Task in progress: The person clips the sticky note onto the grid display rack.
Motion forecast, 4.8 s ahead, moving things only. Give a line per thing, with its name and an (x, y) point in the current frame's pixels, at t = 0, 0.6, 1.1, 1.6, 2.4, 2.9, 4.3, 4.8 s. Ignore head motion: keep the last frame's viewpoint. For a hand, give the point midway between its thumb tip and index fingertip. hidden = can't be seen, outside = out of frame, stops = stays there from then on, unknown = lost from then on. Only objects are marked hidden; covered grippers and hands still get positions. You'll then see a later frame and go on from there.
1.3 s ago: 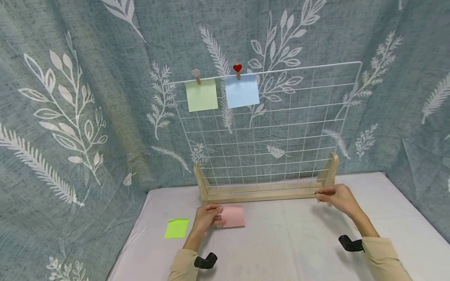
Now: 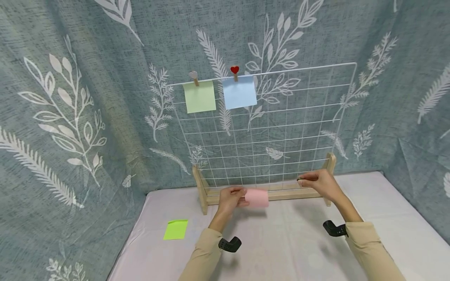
pink sticky note: (257, 198) (263, 185) (269, 174) (275, 161) (280, 145) (283, 129) (278, 94) (279, 92)
wooden clip with green heart: (300, 181) (298, 164) (300, 154) (296, 144) (290, 127) (292, 113) (293, 69) (285, 61)
left hand: (237, 187) (243, 175) (247, 163) (252, 152) (255, 135) (258, 120) (253, 86) (255, 83)
right hand: (287, 177) (287, 161) (287, 152) (283, 142) (278, 126) (281, 111) (280, 68) (272, 59)

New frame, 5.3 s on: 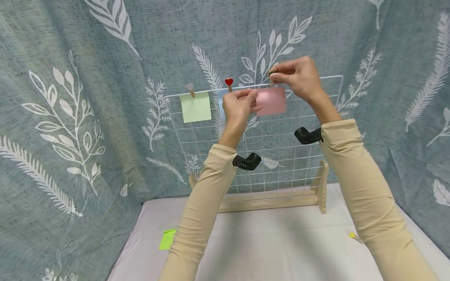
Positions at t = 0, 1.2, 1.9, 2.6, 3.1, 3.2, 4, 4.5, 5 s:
left hand: (248, 92) (251, 89) (253, 97) (254, 109) (247, 118) (246, 120) (239, 144) (226, 162) (211, 179)
right hand: (260, 76) (259, 79) (263, 76) (268, 85) (261, 107) (260, 112) (273, 149) (284, 169) (302, 186)

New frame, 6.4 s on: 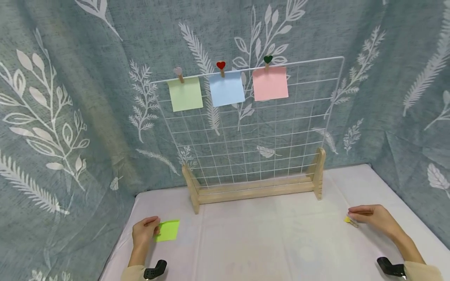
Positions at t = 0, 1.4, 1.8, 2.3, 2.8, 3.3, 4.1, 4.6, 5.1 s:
neon green sticky note: (167, 231) (172, 234) (173, 226) (173, 223) (176, 222) (184, 219) (217, 209) (228, 207) (236, 202)
wooden clip with yellow heart: (351, 222) (349, 223) (350, 220) (349, 217) (348, 212) (347, 206) (335, 199) (333, 190) (328, 185)
left hand: (152, 215) (155, 225) (156, 220) (159, 215) (162, 212) (169, 210) (202, 199) (212, 196) (220, 193)
right hand: (336, 210) (332, 219) (332, 213) (333, 212) (332, 207) (331, 202) (319, 194) (318, 184) (314, 179)

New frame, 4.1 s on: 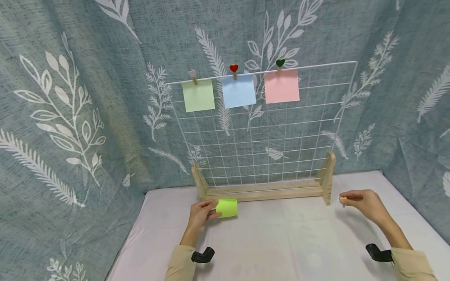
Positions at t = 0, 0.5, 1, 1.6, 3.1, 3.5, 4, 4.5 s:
neon green sticky note: (226, 208) (237, 205) (245, 201) (261, 194) (285, 168) (294, 164) (301, 152) (309, 141)
wooden clip with yellow heart: (344, 201) (342, 191) (337, 186) (335, 176) (335, 152) (335, 145) (333, 137) (335, 126)
left hand: (210, 199) (220, 195) (228, 192) (243, 185) (263, 160) (272, 155) (279, 143) (285, 133)
right hand: (327, 197) (326, 186) (322, 181) (319, 172) (320, 149) (319, 142) (317, 135) (318, 124)

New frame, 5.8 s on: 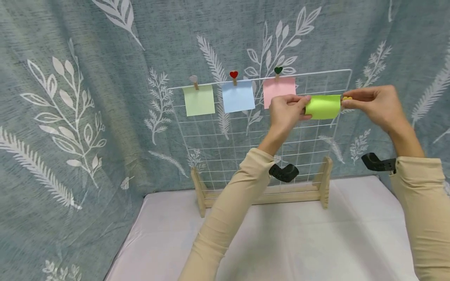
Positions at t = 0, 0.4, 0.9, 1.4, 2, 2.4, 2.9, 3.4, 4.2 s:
neon green sticky note: (323, 107) (320, 98) (318, 96) (318, 95) (319, 91) (320, 88) (318, 89) (319, 90) (322, 90)
wooden clip with yellow heart: (345, 101) (352, 83) (335, 65) (324, 64) (321, 68) stops
left hand: (299, 100) (297, 91) (296, 88) (294, 86) (295, 83) (296, 79) (296, 79) (295, 88) (298, 110)
right hand: (328, 101) (334, 83) (319, 65) (307, 64) (306, 67) (305, 68) (306, 67) (314, 80) (299, 119)

